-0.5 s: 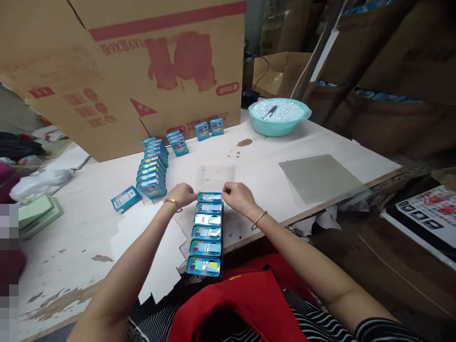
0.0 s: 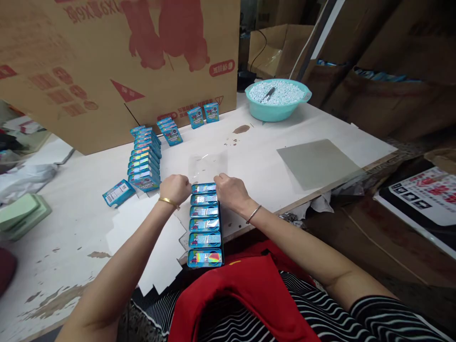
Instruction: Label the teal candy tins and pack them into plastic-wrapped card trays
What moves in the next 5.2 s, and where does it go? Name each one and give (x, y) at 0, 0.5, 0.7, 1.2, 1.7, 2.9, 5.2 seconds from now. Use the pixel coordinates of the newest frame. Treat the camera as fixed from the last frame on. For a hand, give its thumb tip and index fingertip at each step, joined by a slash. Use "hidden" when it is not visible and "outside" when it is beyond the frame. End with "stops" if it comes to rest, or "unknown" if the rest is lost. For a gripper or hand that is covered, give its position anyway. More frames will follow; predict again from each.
card tray of teal candy tins: (204, 224) (204, 224) (204, 224) (201, 237) (205, 240) (228, 215) outside
clear plastic sleeve: (208, 171) (205, 172) (202, 175) (198, 221) (204, 238) (228, 214) outside
left hand: (189, 185)/(187, 190) (189, 203)/(189, 206) (191, 208)/(191, 211) (194, 256)/(195, 266) (214, 279)/(212, 292) (189, 224)/(188, 233) unknown
right hand: (220, 185)/(217, 186) (223, 199)/(226, 195) (224, 200)/(225, 203) (228, 241)/(230, 243) (240, 257)/(249, 263) (265, 195)/(268, 205) outside

